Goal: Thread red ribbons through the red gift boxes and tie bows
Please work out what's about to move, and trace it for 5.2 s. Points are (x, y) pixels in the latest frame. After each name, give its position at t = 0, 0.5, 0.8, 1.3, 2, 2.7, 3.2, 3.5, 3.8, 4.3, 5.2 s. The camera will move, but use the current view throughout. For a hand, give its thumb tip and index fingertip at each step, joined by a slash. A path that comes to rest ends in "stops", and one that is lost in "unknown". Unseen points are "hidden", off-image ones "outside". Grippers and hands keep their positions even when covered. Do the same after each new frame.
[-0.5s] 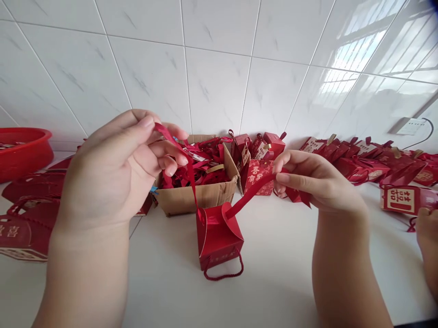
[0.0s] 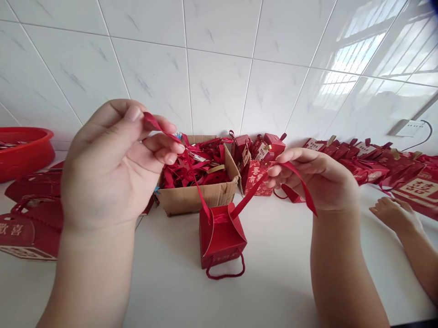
small red gift box with cord handle: (222, 238) (219, 243) (224, 245) (237, 258) (230, 262) (221, 256) (219, 254) (212, 255) (218, 255) (229, 249) (234, 254)
red satin ribbon: (240, 208) (248, 213) (251, 212) (257, 218) (233, 173) (247, 206) (246, 206) (240, 208) (247, 211) (217, 190) (218, 188)
left hand: (141, 118)/(150, 120) (171, 123)/(178, 129) (194, 144)/(193, 122) (240, 115)/(233, 111) (247, 147)/(240, 142) (223, 134)/(224, 142) (232, 136)/(216, 138) (214, 120)/(237, 142) (215, 136)/(213, 139) (224, 129)/(223, 128) (221, 129)/(213, 122)
right hand: (297, 160)/(278, 163) (313, 152)/(301, 169) (308, 145)/(299, 157) (306, 142)/(295, 151) (251, 147)/(246, 163) (275, 138)/(267, 154) (274, 140)/(266, 154) (277, 139)/(269, 152) (285, 134)/(274, 149) (292, 134)/(284, 152) (295, 134)/(279, 150)

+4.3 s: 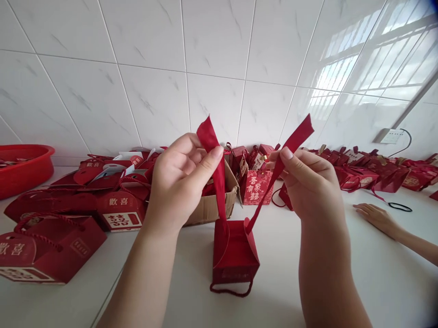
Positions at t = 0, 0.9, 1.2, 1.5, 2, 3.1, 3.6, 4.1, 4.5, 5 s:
small red gift box with cord handle: (234, 253) (238, 258) (239, 258) (240, 257) (239, 258) (237, 257) (237, 257) (238, 259) (239, 271) (236, 265)
red satin ribbon: (221, 200) (221, 198) (224, 201) (261, 218) (260, 189) (242, 187) (242, 189) (239, 174) (241, 184) (232, 221)
left hand: (226, 149)/(225, 147) (223, 149)/(217, 144) (240, 156)/(234, 150) (261, 170)/(255, 147) (259, 171)/(245, 172) (246, 192)/(246, 194) (241, 190)/(251, 188) (236, 175)/(236, 161) (210, 181)/(212, 165) (158, 224)/(161, 209)
right hand: (283, 150)/(277, 165) (285, 150)/(273, 163) (274, 154)/(266, 165) (253, 174)/(256, 186) (261, 166)/(256, 189) (256, 189)/(270, 208) (257, 184)/(262, 202) (263, 171)/(260, 187) (283, 172)/(275, 186) (301, 214)/(295, 222)

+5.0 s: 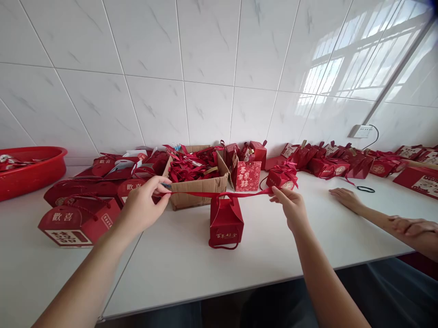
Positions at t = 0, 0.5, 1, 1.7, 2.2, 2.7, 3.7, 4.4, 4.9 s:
red satin ribbon: (223, 195) (224, 203) (225, 208) (224, 210) (225, 209) (232, 202) (227, 206) (227, 205) (222, 205)
left hand: (170, 194)/(171, 185) (166, 213)/(167, 206) (165, 220)/(167, 214) (162, 235)/(166, 223) (220, 202)/(210, 208) (220, 204)/(209, 208) (217, 203)/(209, 214) (220, 204)/(213, 210) (219, 208)/(209, 211)
right hand: (272, 187)/(270, 195) (277, 204)/(275, 211) (281, 210)/(280, 218) (285, 215)/(286, 213) (234, 205)/(245, 220) (243, 198)/(240, 201) (234, 205)/(235, 209) (233, 205)/(236, 210) (228, 202)/(227, 209)

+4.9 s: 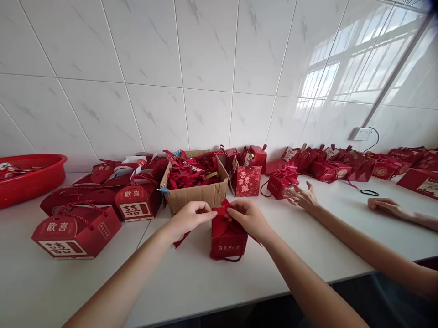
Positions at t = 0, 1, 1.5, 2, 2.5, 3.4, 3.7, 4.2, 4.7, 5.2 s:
small red gift box with cord handle: (229, 236) (229, 237) (228, 238) (228, 235) (228, 234) (227, 238) (227, 239) (225, 237) (218, 242) (219, 243)
red satin ribbon: (222, 212) (222, 210) (220, 211) (217, 202) (227, 205) (225, 213) (225, 212) (225, 214) (229, 225) (226, 229)
left hand: (219, 215)/(209, 219) (218, 212)/(222, 215) (225, 208)/(231, 205) (233, 206)/(240, 196) (227, 196)/(224, 196) (224, 213)/(222, 212) (221, 212)/(223, 215) (221, 209)/(219, 208) (222, 214)/(222, 217) (220, 217)/(222, 220)
right hand: (228, 210)/(227, 216) (228, 213)/(222, 213) (228, 214)/(220, 213) (224, 212)/(223, 220) (226, 211)/(234, 207) (227, 217)/(223, 213) (230, 215)/(228, 218) (226, 210)/(225, 220) (232, 214)/(227, 217) (239, 217)/(237, 214)

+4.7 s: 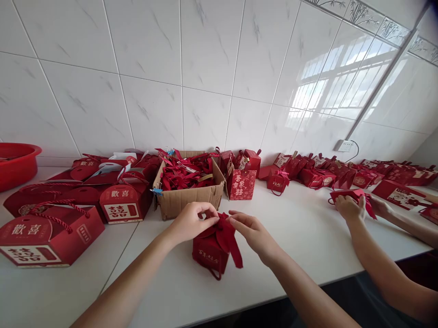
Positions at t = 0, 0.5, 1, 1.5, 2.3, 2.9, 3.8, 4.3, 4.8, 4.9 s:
red satin ribbon: (225, 230) (222, 233) (221, 233) (219, 231) (220, 238) (219, 239) (220, 241) (220, 239) (225, 235) (225, 236)
left hand: (219, 217)/(218, 221) (216, 221)/(218, 224) (214, 220)/(216, 223) (212, 222)/(215, 219) (206, 220)/(208, 220) (205, 223)/(209, 225) (212, 220)/(205, 226) (218, 222)/(205, 225) (221, 226)/(204, 229) (222, 226)/(203, 229)
right hand: (229, 218)/(224, 221) (236, 221)/(233, 218) (227, 220)/(216, 211) (226, 221)/(215, 216) (226, 231)/(211, 239) (225, 232)/(211, 239) (224, 232)/(211, 241) (226, 231)/(213, 242) (231, 223)/(228, 231) (233, 222)/(233, 226)

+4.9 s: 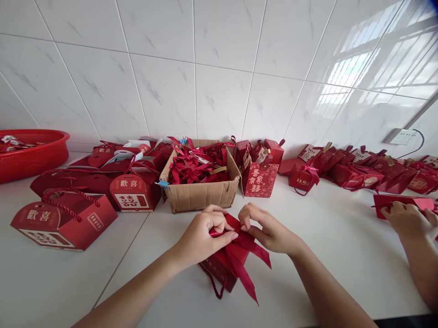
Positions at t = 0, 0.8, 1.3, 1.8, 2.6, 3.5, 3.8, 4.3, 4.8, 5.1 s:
small red gift box with cord handle: (223, 258) (225, 259) (225, 260) (225, 260) (224, 260) (223, 261) (224, 263) (225, 265) (229, 267) (230, 268)
left hand: (234, 232)/(211, 234) (234, 234)/(209, 232) (235, 236)/(210, 233) (236, 237)/(211, 234) (235, 237)/(210, 233) (235, 239)/(210, 234) (236, 242)/(210, 237) (235, 238)/(218, 237) (238, 239)/(215, 241) (238, 244)/(213, 240)
right hand: (247, 227)/(248, 233) (251, 229)/(246, 221) (246, 236)/(245, 232) (246, 239)/(248, 232) (246, 239)/(251, 235) (244, 240)/(250, 241) (240, 231)/(251, 234) (237, 224)/(254, 234) (238, 217)/(254, 234) (240, 218)/(263, 228)

